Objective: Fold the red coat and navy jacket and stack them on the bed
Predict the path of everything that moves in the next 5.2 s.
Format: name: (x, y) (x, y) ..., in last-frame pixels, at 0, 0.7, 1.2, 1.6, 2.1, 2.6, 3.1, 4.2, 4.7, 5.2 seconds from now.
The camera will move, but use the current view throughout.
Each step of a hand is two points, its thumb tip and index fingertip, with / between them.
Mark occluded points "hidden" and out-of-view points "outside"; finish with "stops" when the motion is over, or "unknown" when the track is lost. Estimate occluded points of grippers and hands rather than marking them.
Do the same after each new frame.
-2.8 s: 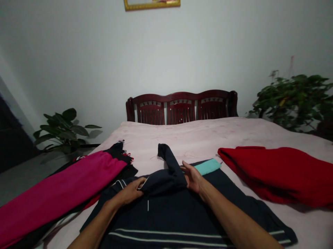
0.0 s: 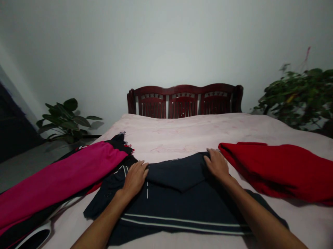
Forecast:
left hand: (147, 171)/(148, 166) (150, 186)/(148, 175) (153, 211)/(154, 195) stops
right hand: (206, 157)/(207, 149) (203, 180)/(203, 171) (203, 197)/(201, 185) stops

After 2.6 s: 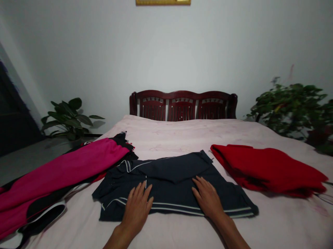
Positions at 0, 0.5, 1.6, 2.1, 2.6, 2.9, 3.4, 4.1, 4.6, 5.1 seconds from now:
left hand: (149, 197)/(152, 185) (149, 197)/(152, 185) (149, 197)/(152, 185) (149, 197)/(152, 185) (149, 197)/(152, 185) (158, 185)/(158, 181) (171, 193)/(174, 193) (169, 192)/(172, 179) (162, 195)/(162, 182) (162, 196)/(162, 182)
right hand: (194, 188)/(192, 179) (194, 187)/(192, 179) (194, 187)/(193, 179) (194, 187)/(192, 179) (194, 187)/(193, 180) (194, 187)/(192, 179) (202, 183)/(199, 175) (196, 187)/(195, 178) (208, 185)/(211, 177) (208, 185)/(210, 177)

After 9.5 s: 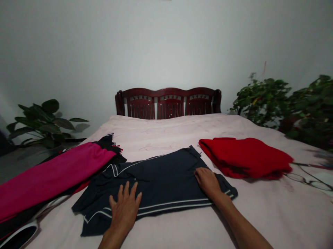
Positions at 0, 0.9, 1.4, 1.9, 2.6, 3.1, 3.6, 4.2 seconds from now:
navy jacket with white stripes: (162, 185) (163, 183) (153, 187) (143, 188) (141, 189) (159, 189) (152, 191) (143, 193)
left hand: (138, 194)/(137, 183) (198, 173)/(192, 163) (178, 157)/(185, 155) (133, 168)/(139, 170) (157, 188)/(153, 176) (176, 177)/(171, 168) unknown
right hand: (198, 173)/(195, 174) (205, 169)/(206, 169) (181, 158)/(176, 154) (145, 179)/(143, 171) (166, 165)/(169, 157) (181, 167)/(175, 170) unknown

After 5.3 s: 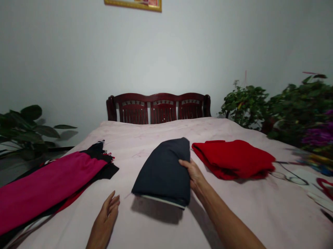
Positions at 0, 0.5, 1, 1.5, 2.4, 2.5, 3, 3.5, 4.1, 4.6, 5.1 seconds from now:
navy jacket with white stripes: (166, 173) (207, 160) (237, 150) (234, 151) stops
pink and black fleece jacket: (49, 188) (49, 188) (49, 188) (49, 188) (49, 188) (49, 188) (49, 188) (49, 188) (49, 188) (49, 188) outside
left hand: (119, 202)/(114, 192) (120, 205)/(118, 195) (120, 207)/(121, 196) (120, 210)/(126, 201) (122, 216)/(131, 205) (123, 216)/(131, 205) (123, 216)/(131, 205) (124, 216)/(132, 204) (125, 215)/(132, 204) (123, 214)/(130, 203) (12, 222)/outside

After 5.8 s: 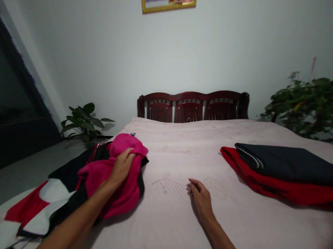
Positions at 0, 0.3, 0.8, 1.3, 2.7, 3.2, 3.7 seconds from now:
pink and black fleece jacket: (114, 178) (145, 189) (144, 190) (177, 191) (184, 181) (187, 186) (165, 185)
left hand: (134, 154)/(137, 151) (140, 175)/(142, 166) (130, 177)/(127, 175) outside/(210, 213) (153, 131)/(155, 131) (146, 186)/(151, 175) (119, 174)/(122, 169)
right hand: (191, 184)/(189, 180) (194, 184)/(193, 179) (166, 172)/(169, 162) (211, 165)/(206, 161) unknown

